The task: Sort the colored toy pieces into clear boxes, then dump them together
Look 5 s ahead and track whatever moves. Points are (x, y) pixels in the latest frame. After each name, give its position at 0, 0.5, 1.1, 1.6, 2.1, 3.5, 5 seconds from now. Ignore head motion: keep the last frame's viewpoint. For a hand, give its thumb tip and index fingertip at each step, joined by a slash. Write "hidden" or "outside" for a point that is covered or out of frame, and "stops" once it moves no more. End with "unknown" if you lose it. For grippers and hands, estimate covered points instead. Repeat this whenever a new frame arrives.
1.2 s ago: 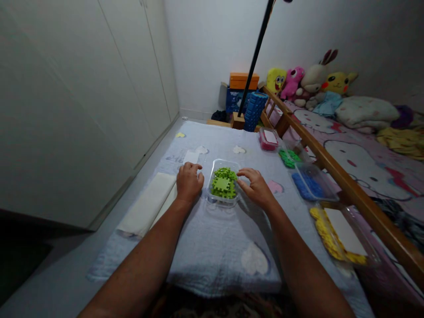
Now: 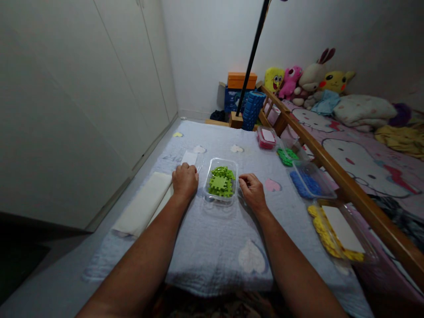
small clear lid with white label: (189, 162) (190, 161) (201, 156) (222, 172) (222, 175) (222, 175) (222, 170)
left hand: (196, 173)/(195, 173) (196, 174)/(196, 173) (207, 174)/(207, 174) (229, 193)/(229, 193) (203, 169)/(202, 164) (210, 175)/(207, 169) (207, 169)/(206, 166)
right hand: (240, 180)/(238, 181) (242, 179)/(239, 181) (245, 177)/(242, 179) (242, 177)/(240, 181) (235, 182)/(239, 175) (234, 181)/(239, 171) (232, 179)/(236, 173)

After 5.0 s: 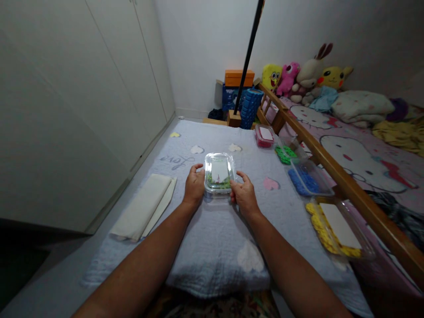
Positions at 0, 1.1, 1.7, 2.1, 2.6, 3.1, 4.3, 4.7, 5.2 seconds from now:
clear box of lime green pieces: (219, 179) (261, 160) (267, 159) stops
small clear lid with white label: (219, 170) (262, 155) (269, 154) stops
large clear plastic box: (338, 231) (338, 231) (338, 231) (338, 231) (338, 231) (338, 231) (338, 231) (338, 231) (346, 235)
bunch of yellow snowflake pieces: (330, 233) (330, 233) (330, 233) (330, 233) (330, 233) (330, 233) (330, 233) (330, 233) (345, 245)
left hand: (204, 170)/(204, 166) (210, 175)/(208, 168) (210, 176)/(210, 171) (210, 177)/(211, 172) (211, 178)/(212, 174) (213, 180)/(215, 177) (236, 191)/(238, 186) (277, 203)/(278, 195) (305, 208)/(302, 201)
right hand: (230, 179)/(234, 173) (255, 171)/(257, 165) (263, 167)/(263, 164) (265, 166)/(265, 162) (254, 181)/(252, 176) (253, 183)/(251, 180) (290, 198)/(291, 189) (309, 205)/(302, 194) (320, 206)/(309, 195)

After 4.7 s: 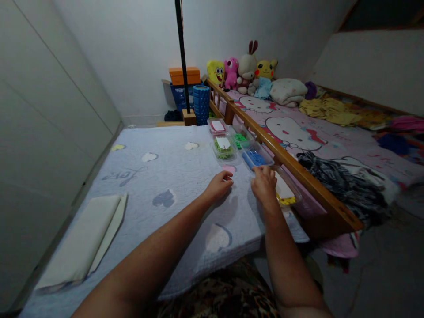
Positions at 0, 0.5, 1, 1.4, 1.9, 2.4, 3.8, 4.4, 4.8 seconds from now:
large clear plastic box: (285, 191) (287, 191) (272, 190) (248, 193) (204, 188) (193, 182) (197, 186) stops
large clear lid with white label: (284, 185) (286, 187) (272, 185) (248, 188) (203, 183) (191, 177) (195, 180) stops
bunch of yellow snowflake pieces: (284, 197) (289, 198) (268, 193) (246, 196) (203, 192) (192, 184) (198, 188) stops
left hand: (233, 184)/(234, 178) (254, 181)/(252, 176) (255, 181)/(252, 176) (235, 182)/(230, 176) (191, 177)/(186, 172) (177, 180)/(174, 175) (178, 180)/(173, 173) (178, 180)/(175, 171) (179, 181)/(176, 170)
right hand: (257, 177)/(252, 170) (264, 176)/(256, 169) (271, 180)/(268, 173) (254, 184)/(251, 179) (210, 185)/(206, 179) (175, 206)/(180, 192) (200, 164)/(197, 160) (200, 161)/(197, 156) (200, 160)/(197, 156)

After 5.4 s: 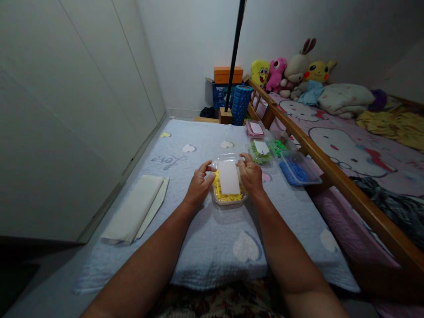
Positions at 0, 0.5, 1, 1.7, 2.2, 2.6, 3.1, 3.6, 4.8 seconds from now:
large clear plastic box: (229, 185) (228, 185) (228, 185) (228, 186) (224, 186) (223, 185) (222, 183) (220, 183) (214, 180)
large clear lid with white label: (229, 177) (227, 178) (227, 178) (228, 179) (225, 179) (224, 177) (222, 175) (221, 174) (250, 166)
bunch of yellow snowflake pieces: (228, 188) (227, 188) (227, 188) (226, 188) (223, 188) (223, 187) (221, 185) (219, 186) (213, 181)
left hand: (215, 174)/(213, 161) (215, 175)/(213, 163) (212, 174)/(209, 168) (214, 175)/(211, 170) (213, 173)/(209, 170) (212, 172)/(209, 169) (211, 170)/(207, 169) (208, 171)/(204, 168) (202, 175)/(199, 171)
right hand: (240, 160)/(237, 155) (238, 169)/(240, 171) (239, 173)/(240, 175) (242, 178)/(243, 176) (238, 192)/(242, 188) (238, 190)/(243, 186) (236, 183)/(238, 180) (235, 191)/(236, 188) (261, 172)/(262, 173)

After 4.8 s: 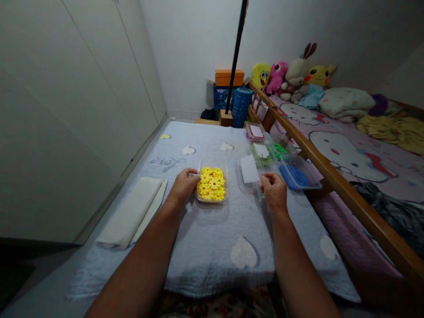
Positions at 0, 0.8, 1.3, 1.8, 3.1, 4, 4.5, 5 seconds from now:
large clear plastic box: (213, 183) (204, 173) (209, 170) (208, 172) (224, 161) (228, 172) stops
large clear lid with white label: (249, 170) (248, 169) (249, 168) (249, 167) (255, 157) (230, 168) stops
bunch of yellow snowflake pieces: (211, 185) (204, 171) (215, 172) (218, 176) (223, 183) stops
left hand: (201, 178)/(198, 173) (197, 164)/(199, 156) (213, 171)/(213, 160) (210, 177)/(209, 166) (214, 176)/(209, 178) (216, 178)/(211, 184) (216, 180)/(211, 186) (218, 184)/(211, 188)
right hand: (260, 176)/(261, 177) (260, 176)/(261, 177) (261, 176)/(262, 176) (262, 175)/(262, 176) (265, 175)/(265, 175) (239, 184)/(241, 183) (236, 184)/(240, 178) (237, 185)/(239, 179)

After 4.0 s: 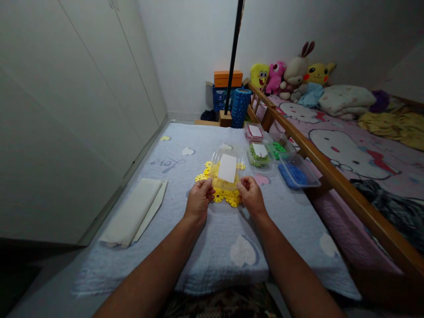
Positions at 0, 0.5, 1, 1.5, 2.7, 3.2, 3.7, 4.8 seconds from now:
large clear plastic box: (227, 171) (224, 170) (225, 171) (224, 170) (189, 157) (189, 158) (191, 156) (179, 137)
large clear lid with white label: (228, 168) (225, 168) (226, 169) (224, 167) (188, 154) (188, 155) (190, 153) (179, 134)
left hand: (214, 178)/(209, 184) (214, 180)/(210, 185) (216, 183)/(209, 188) (216, 183)/(208, 188) (181, 166)/(178, 170) (181, 167)/(178, 170) (183, 166)/(180, 169) (180, 143)/(179, 145)
right hand: (237, 183)/(240, 183) (234, 183)/(239, 177) (235, 184)/(237, 179) (235, 182)/(236, 176) (201, 162)/(199, 159) (201, 163)/(200, 158) (236, 163)/(234, 160) (236, 169)/(233, 168)

